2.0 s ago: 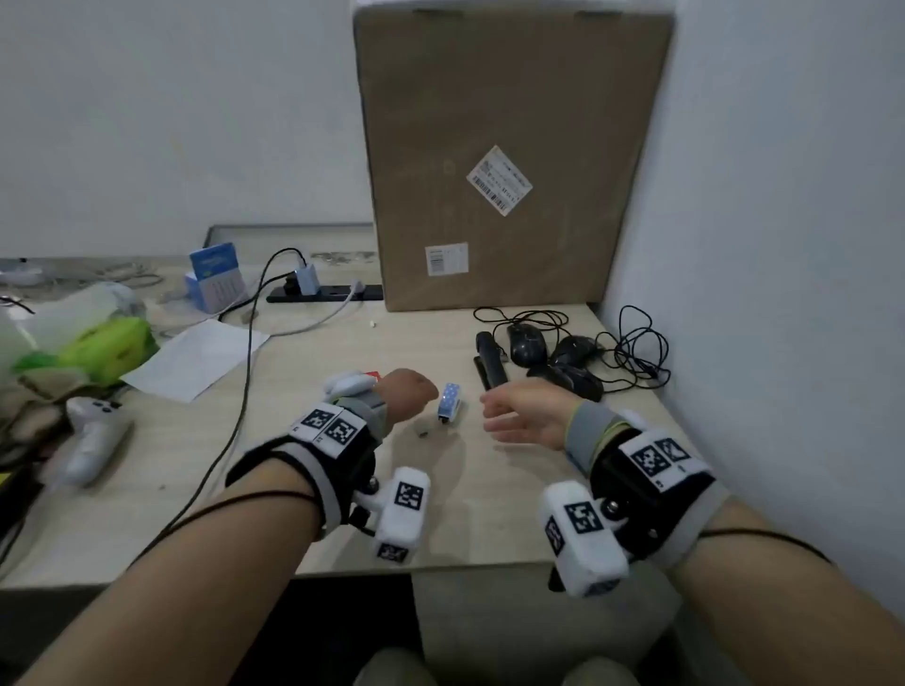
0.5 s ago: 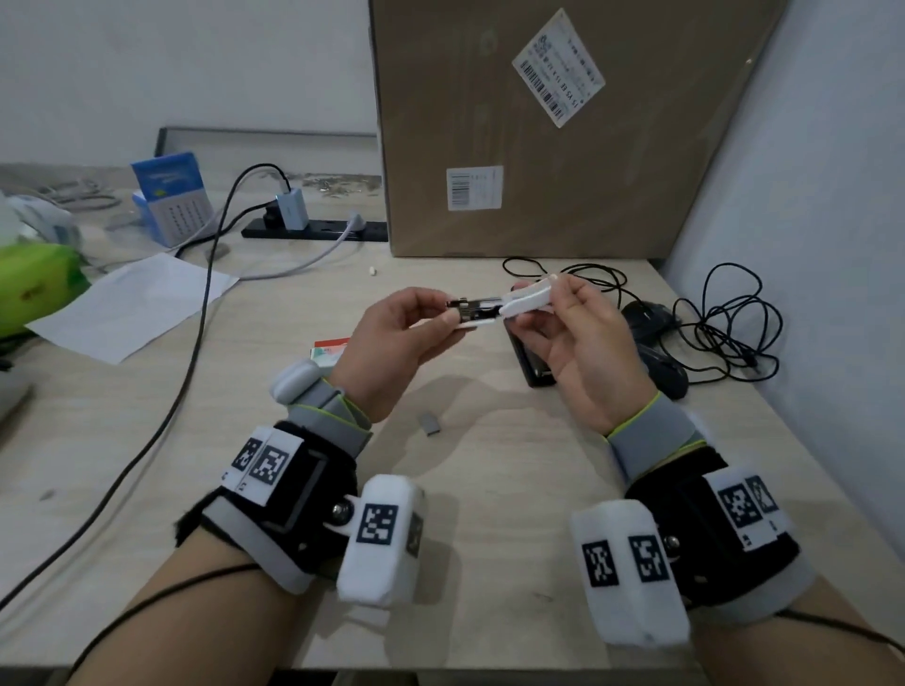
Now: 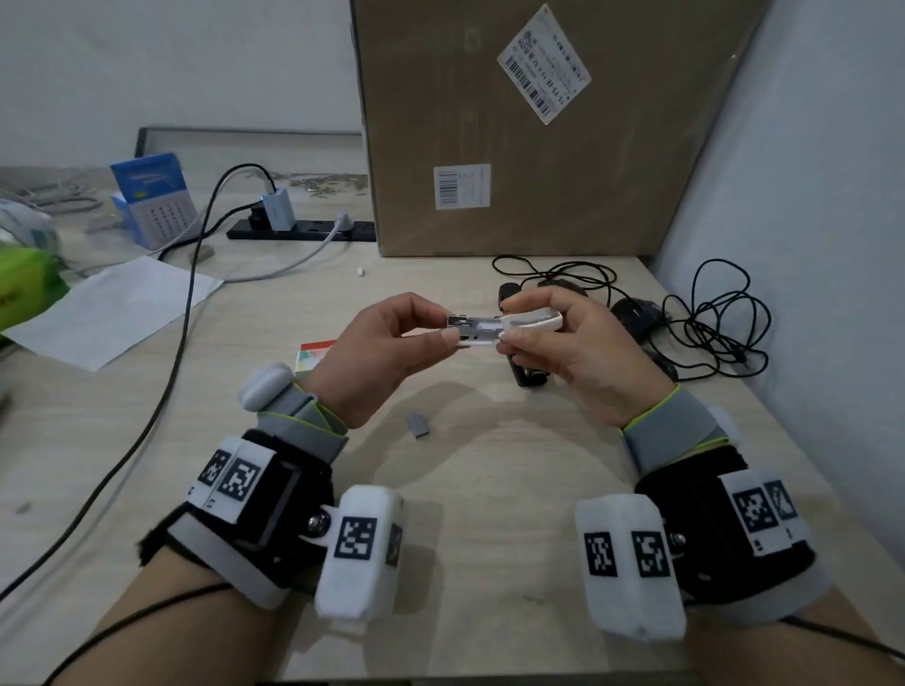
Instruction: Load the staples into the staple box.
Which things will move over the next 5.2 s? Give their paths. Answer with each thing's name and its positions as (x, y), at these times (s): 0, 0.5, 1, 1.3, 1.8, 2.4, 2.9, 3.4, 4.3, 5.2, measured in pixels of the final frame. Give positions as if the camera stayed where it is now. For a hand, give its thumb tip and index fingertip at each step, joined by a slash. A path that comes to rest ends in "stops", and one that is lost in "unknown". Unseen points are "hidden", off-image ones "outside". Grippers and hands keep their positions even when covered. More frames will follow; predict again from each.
small blue and white stapler: (502, 327) (508, 326) (502, 337) (499, 337) (479, 366) (485, 343) (476, 352) (473, 332) (465, 342) (480, 355)
short strip of staples: (417, 424) (418, 423) (437, 316) (462, 329) (478, 322) (497, 313) (480, 329) (493, 303) (465, 337) (476, 351)
left hand: (456, 337)/(452, 326) (414, 434)/(435, 416) (434, 329)/(433, 325) (454, 346)/(461, 338) (473, 365)/(473, 359) (456, 346)/(468, 323) (462, 335)/(470, 339) (461, 341)/(466, 304) (476, 352)/(474, 310) (469, 352)/(488, 331)
right hand: (502, 335)/(501, 307) (515, 320)/(518, 303) (502, 344)/(509, 319) (488, 344)/(497, 323) (474, 359)/(475, 347) (502, 316)/(507, 300) (481, 334)/(482, 320) (498, 314)/(491, 295) (473, 338)/(469, 321) (475, 359)/(476, 341)

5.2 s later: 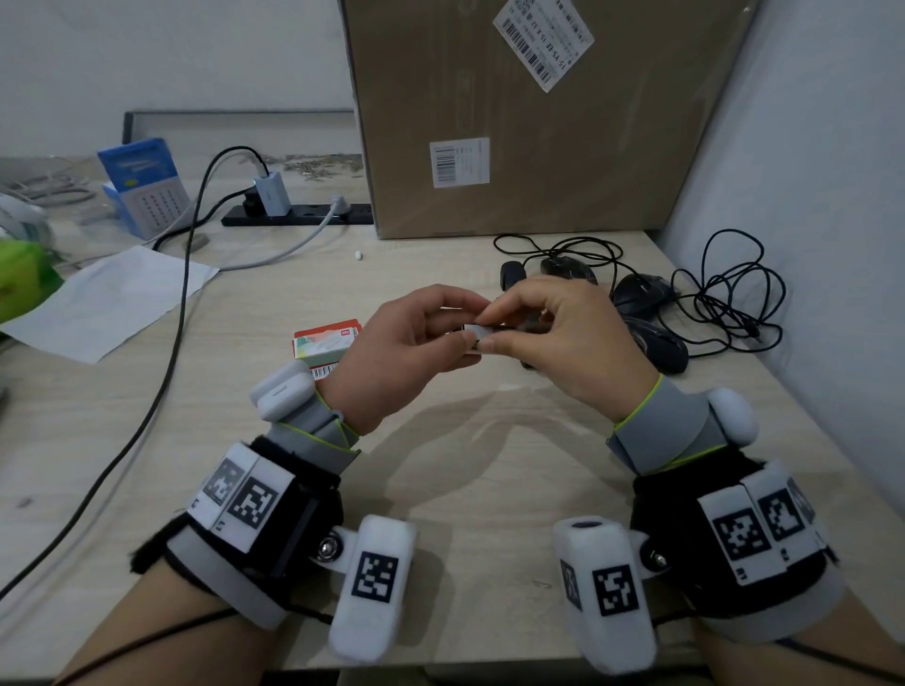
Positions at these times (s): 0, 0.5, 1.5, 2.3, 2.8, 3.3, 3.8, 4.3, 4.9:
small blue and white stapler: (481, 337) (480, 331) (485, 291) (468, 320) (466, 338) (458, 328) (432, 368) (436, 377) (436, 377)
small white and green staple box: (324, 345) (324, 345) (324, 345) (324, 345) (324, 345) (324, 345) (324, 345) (339, 336) (431, 320)
left hand: (469, 334)/(488, 311) (469, 336)/(474, 301) (453, 323)/(453, 280) (468, 332)/(487, 301) (457, 307)/(470, 297) (446, 293)/(469, 320) (438, 340)/(447, 338) (360, 346)/(353, 305) (454, 337)/(462, 298)
right hand: (476, 341)/(476, 322) (472, 331)/(473, 316) (503, 301)/(519, 262) (476, 329)/(470, 272) (477, 320)/(472, 299) (477, 309)/(464, 317) (452, 367)/(437, 377) (518, 305)/(502, 299) (478, 307)/(462, 329)

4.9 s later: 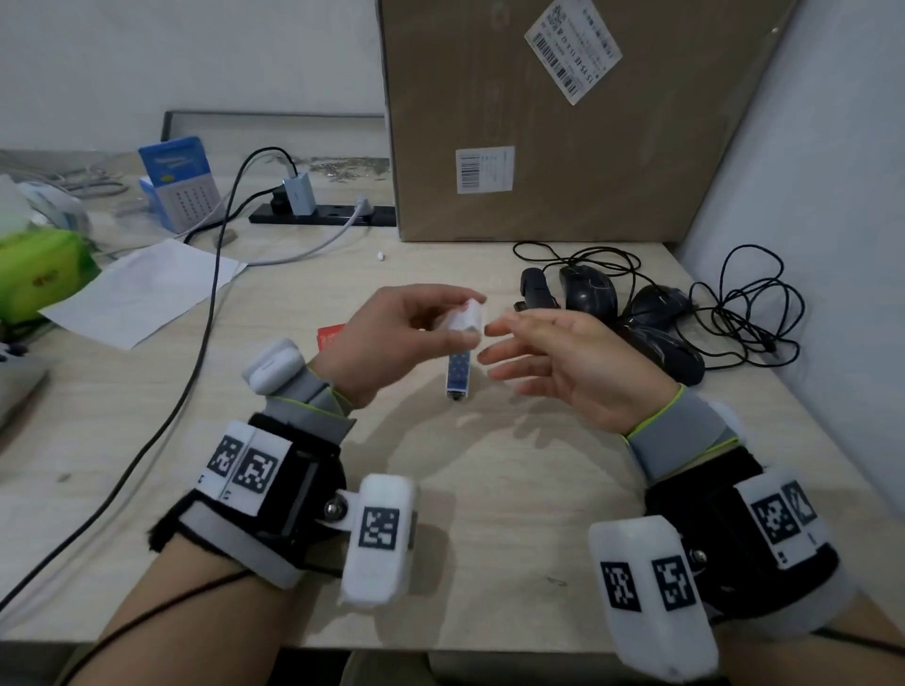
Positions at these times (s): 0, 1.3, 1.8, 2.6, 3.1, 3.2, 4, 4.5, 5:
small white and green staple box: (462, 320) (485, 315) (478, 309) (482, 335) (481, 333) (482, 333) (485, 339) (489, 343) (492, 352)
left hand: (477, 339)/(485, 301) (461, 303)/(452, 308) (451, 300)/(437, 313) (474, 327)/(493, 313) (475, 327)/(488, 310) (475, 326)/(488, 309) (480, 330)/(493, 314) (488, 338)/(499, 322) (493, 350)/(503, 335)
right hand: (502, 310)/(485, 331) (501, 328)/(489, 309) (529, 330)/(508, 304) (515, 310)/(506, 313) (509, 318)/(507, 312) (510, 316)/(507, 313) (515, 312)/(500, 300) (511, 321)/(503, 312) (514, 335)/(515, 329)

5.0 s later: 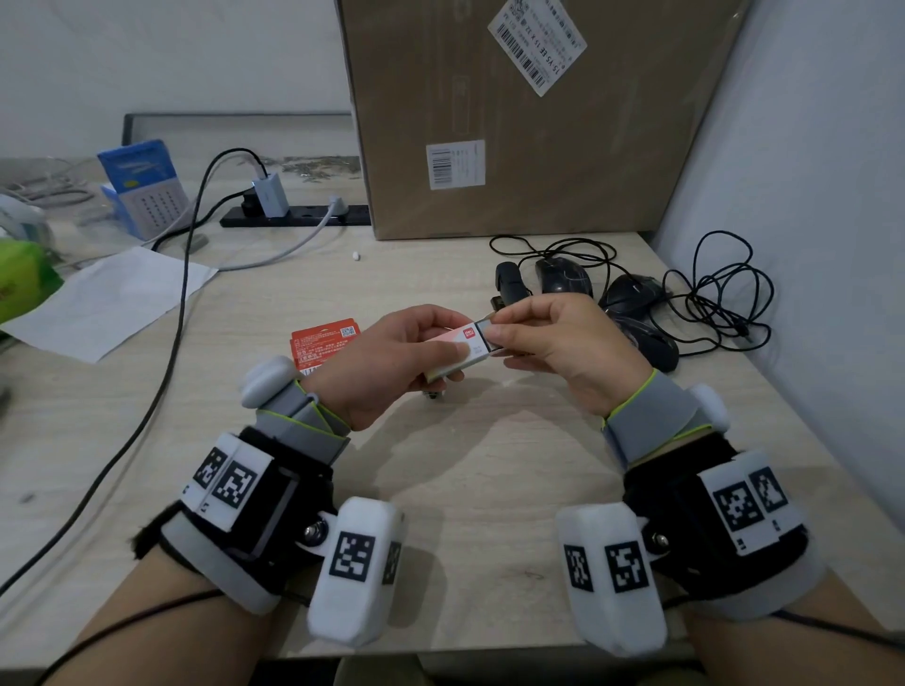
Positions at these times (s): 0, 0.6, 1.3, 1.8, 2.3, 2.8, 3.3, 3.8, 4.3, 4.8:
small white and green staple box: (455, 349) (457, 344) (446, 332) (446, 336) (443, 333) (443, 336) (448, 344) (456, 350) (460, 356) (458, 360)
strip of staples: (489, 334) (490, 321) (471, 312) (472, 310) (478, 308) (483, 306) (528, 281) hidden hidden hidden
left hand: (466, 347)/(477, 331) (463, 339)/(474, 324) (448, 326)/(456, 310) (453, 325)/(459, 309) (445, 324)/(459, 299) (447, 322)/(458, 304) (455, 336)/(467, 319) (470, 341)/(471, 317) (472, 352)/(478, 324) (474, 352)/(476, 330)
right hand: (487, 330)/(488, 324) (492, 312)/(493, 305) (488, 310)/(492, 303) (484, 312)/(489, 312) (496, 295)/(501, 295) (482, 315)/(486, 316) (520, 292)/(497, 263) (488, 311)/(469, 315) (482, 331)/(477, 336) (480, 333)/(475, 338)

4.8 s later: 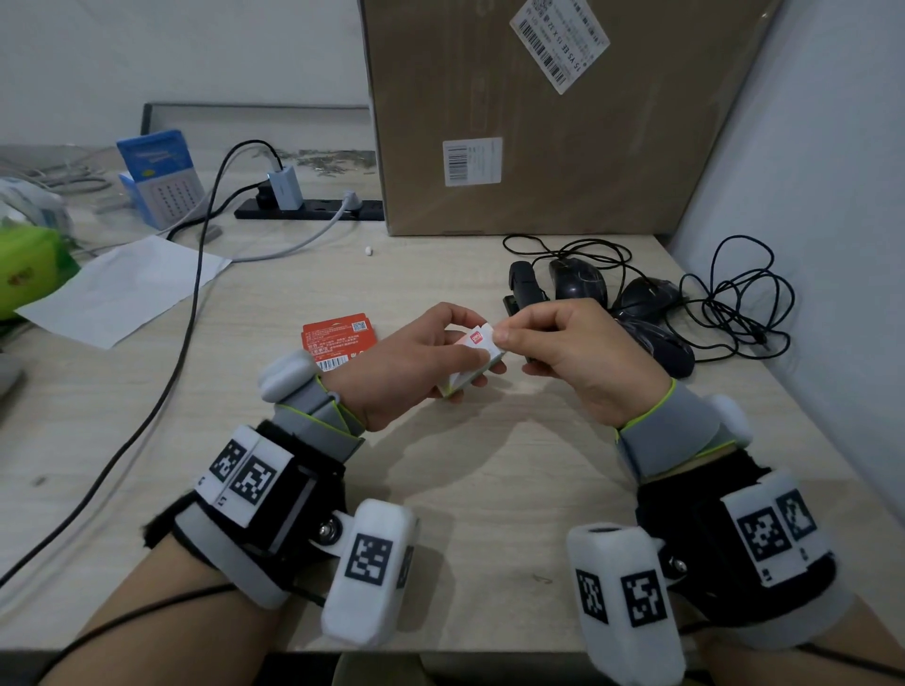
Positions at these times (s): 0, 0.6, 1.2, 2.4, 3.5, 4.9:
left hand: (487, 351)/(489, 328) (480, 342)/(483, 324) (467, 309)/(493, 346) (480, 325)/(505, 336) (479, 355)/(509, 363) (479, 346)/(498, 356)
right hand: (494, 331)/(488, 336) (487, 337)/(466, 320) (476, 339)/(464, 317) (486, 329)/(471, 303) (493, 363)/(480, 335) (484, 346)/(471, 322)

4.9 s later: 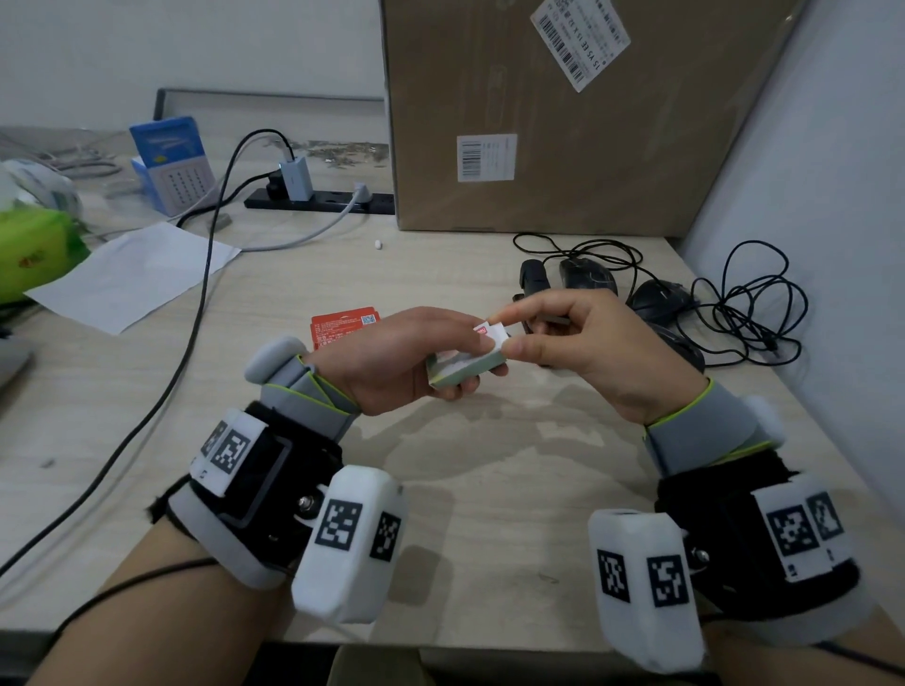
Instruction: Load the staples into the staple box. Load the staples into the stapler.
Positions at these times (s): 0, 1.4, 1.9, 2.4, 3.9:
small white and green staple box: (468, 355) (483, 329) (476, 310) (474, 313) (368, 319)
left hand: (491, 344)/(510, 354) (496, 331)/(514, 306) (499, 343)/(503, 287) (498, 344)/(505, 296) (406, 336)/(353, 285)
right hand: (497, 343)/(483, 319) (506, 345)/(515, 344) (499, 324)/(515, 322) (498, 324)/(497, 318) (581, 299)/(555, 296)

